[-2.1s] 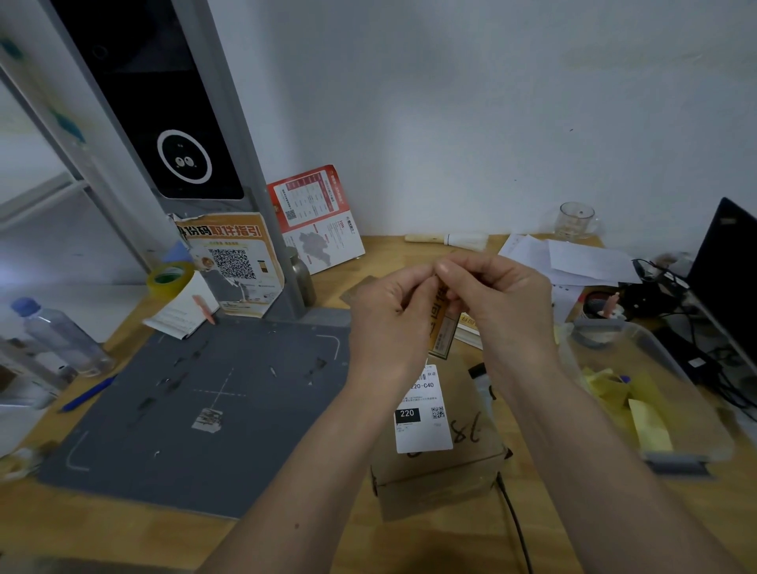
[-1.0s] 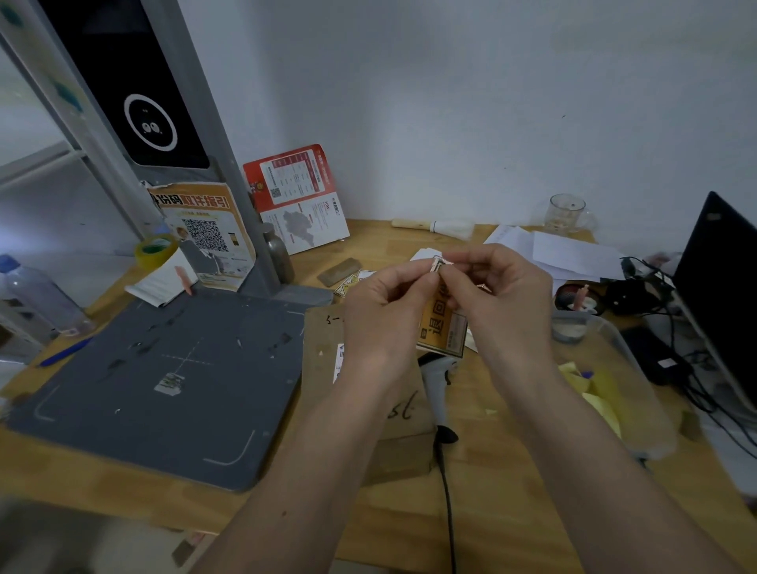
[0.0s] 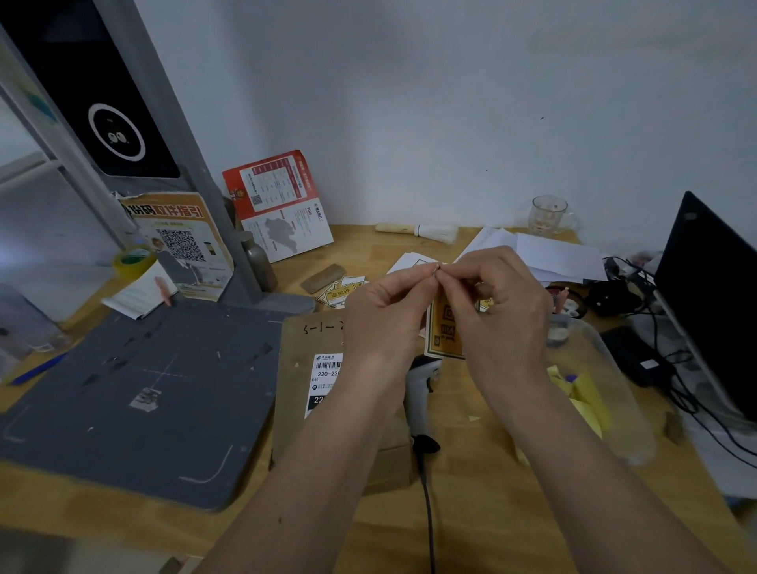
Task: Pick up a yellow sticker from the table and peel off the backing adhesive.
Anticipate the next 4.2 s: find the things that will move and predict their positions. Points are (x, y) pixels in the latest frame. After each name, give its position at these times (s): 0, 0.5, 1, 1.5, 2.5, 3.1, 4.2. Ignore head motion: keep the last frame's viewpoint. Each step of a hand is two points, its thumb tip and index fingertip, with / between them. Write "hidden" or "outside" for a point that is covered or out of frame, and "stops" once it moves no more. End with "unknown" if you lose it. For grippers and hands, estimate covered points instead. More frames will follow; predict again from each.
yellow printed sticker: (444, 317) (445, 320) (438, 320) (435, 323) (420, 331) (415, 316) (425, 311)
left hand: (435, 282)/(447, 267) (439, 284)/(446, 272) (432, 286)/(439, 271) (432, 281)/(439, 267) (408, 270)/(425, 272) (418, 297)/(425, 272) (416, 295)/(427, 281)
right hand: (446, 272)/(446, 272) (452, 272)/(446, 265) (448, 275)/(442, 266) (445, 273)/(444, 269) (432, 284)/(427, 284) (427, 297)/(423, 294) (433, 285)/(427, 279)

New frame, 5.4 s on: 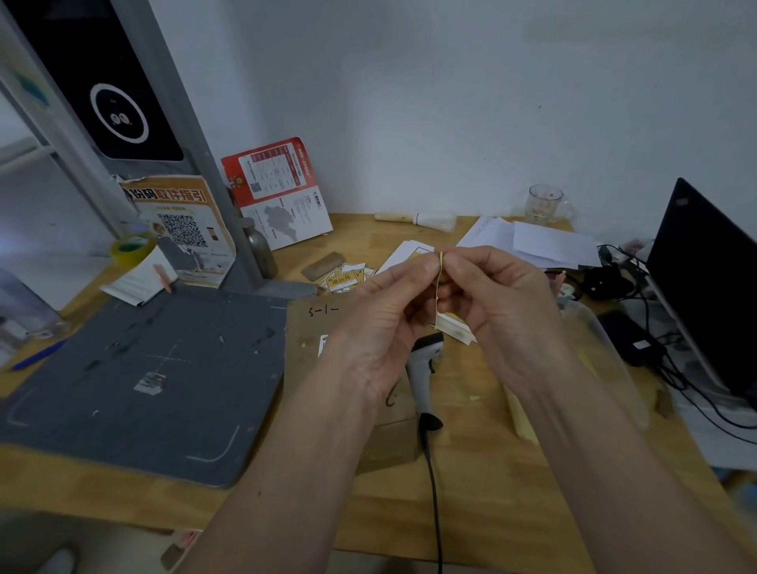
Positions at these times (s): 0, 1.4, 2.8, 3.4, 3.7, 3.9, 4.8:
yellow printed sticker: (438, 291) (426, 277) (431, 269) (428, 274) (433, 280) (436, 280) (442, 277)
left hand: (435, 265)/(448, 263) (451, 255)/(444, 240) (456, 245)/(455, 247) (450, 254)/(449, 258) (454, 258)/(455, 257) (458, 255)/(458, 249) (468, 254)/(474, 249)
right hand: (448, 265)/(434, 260) (449, 254)/(446, 256) (448, 242)/(448, 239) (449, 247)/(445, 245) (451, 249)/(449, 250) (454, 251)/(453, 248) (467, 245)/(462, 247)

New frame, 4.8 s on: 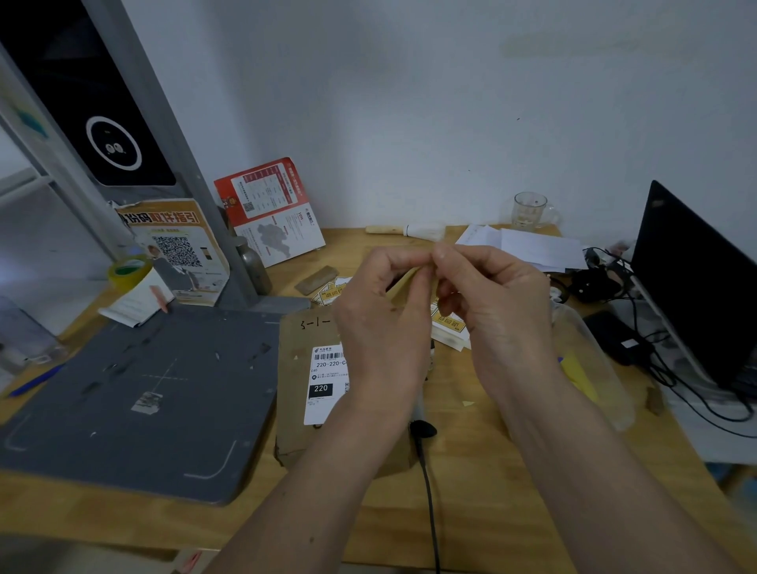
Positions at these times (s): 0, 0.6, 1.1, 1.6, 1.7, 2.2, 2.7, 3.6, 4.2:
yellow printed sticker: (414, 284) (409, 286) (423, 295) (424, 296) (423, 296) (420, 296) (424, 297) (438, 291) (439, 293)
left hand: (436, 261)/(441, 256) (423, 264)/(427, 260) (424, 263)/(425, 242) (424, 267)/(426, 241) (422, 268)/(425, 242) (418, 267)/(420, 243) (421, 269)/(422, 246) (435, 263)/(437, 240) (435, 264)/(437, 242)
right hand: (435, 253)/(431, 255) (426, 255)/(421, 256) (429, 252)/(427, 236) (435, 252)/(432, 249) (435, 254)/(430, 251) (429, 254)/(425, 254) (434, 257)/(429, 255) (447, 247)/(440, 244) (446, 249)/(440, 249)

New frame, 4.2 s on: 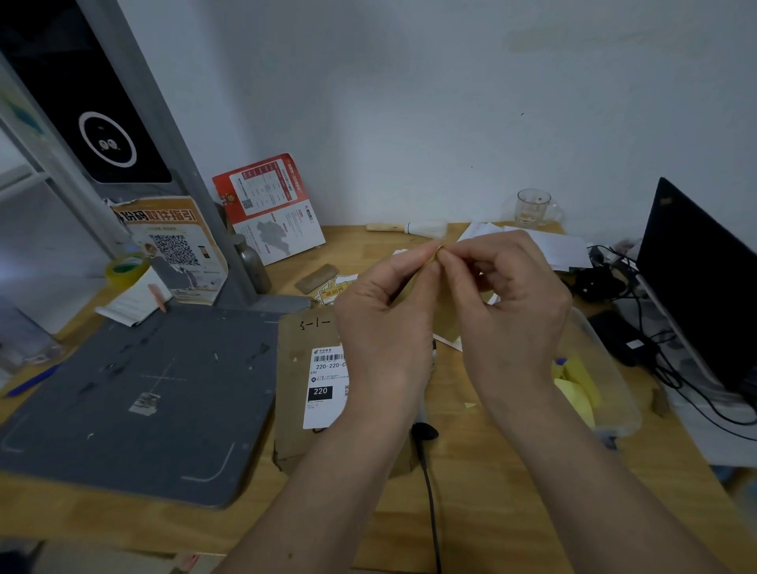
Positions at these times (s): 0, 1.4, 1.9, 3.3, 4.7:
yellow printed sticker: (442, 298) (418, 296) (442, 302) (434, 307) (429, 304)
left hand: (438, 268)/(441, 245) (421, 260)/(389, 221) (441, 272)/(448, 247) (423, 272)/(431, 248) (426, 275)/(423, 253)
right hand: (450, 252)/(444, 252) (432, 256)/(432, 258) (444, 258)/(443, 249) (435, 262)/(433, 259) (434, 261)/(438, 249)

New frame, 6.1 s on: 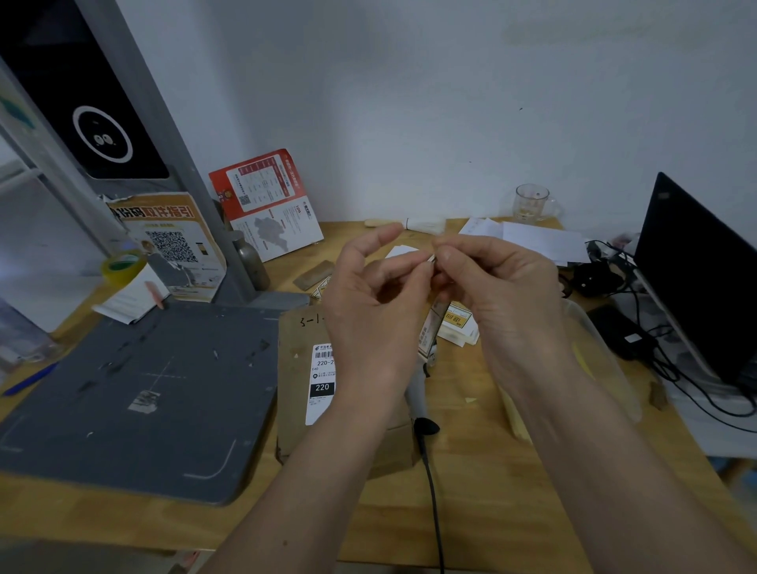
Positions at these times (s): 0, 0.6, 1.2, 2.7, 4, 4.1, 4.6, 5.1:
yellow printed sticker: (433, 308) (428, 296) (433, 294) (438, 303) (445, 292) (445, 293) (441, 291) (435, 295)
left hand: (437, 261)/(410, 223) (436, 266)/(410, 221) (437, 267)/(408, 219) (421, 266)/(410, 241) (443, 269)/(412, 230) (443, 268)/(406, 229) (439, 263)/(375, 214) (440, 267)/(377, 215)
right hand: (439, 255)/(433, 247) (439, 254)/(436, 257) (439, 256)/(433, 271) (427, 270)/(426, 280) (442, 258)/(441, 267) (442, 260)/(441, 268) (435, 259)/(435, 258) (435, 263)/(432, 265)

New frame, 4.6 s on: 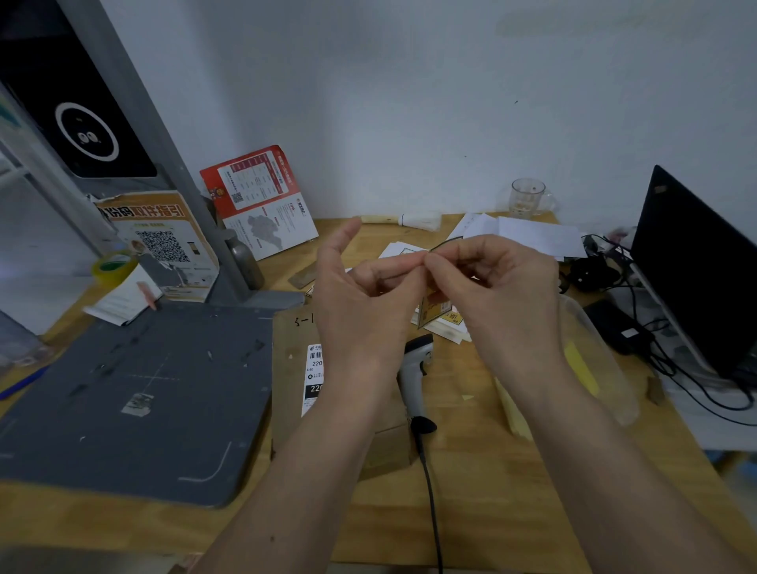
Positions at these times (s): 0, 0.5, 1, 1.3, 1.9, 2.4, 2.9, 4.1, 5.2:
yellow printed sticker: (435, 291) (429, 295) (432, 296) (437, 297) (433, 294) (419, 270) (426, 265) (439, 257) (408, 272)
left hand: (433, 262)/(366, 213) (433, 267)/(368, 214) (436, 264)/(375, 213) (438, 263)/(383, 217) (424, 264)/(392, 221) (411, 263)/(382, 230) (419, 267)/(389, 234) (428, 262)/(432, 268) (378, 282)/(376, 278)
right hand: (429, 258)/(429, 257) (429, 263)/(426, 264) (433, 262)/(430, 264) (436, 264)/(433, 265) (427, 271)/(425, 280) (431, 270)/(418, 271) (430, 266)/(423, 278) (451, 256)/(428, 272) (430, 279)/(423, 287)

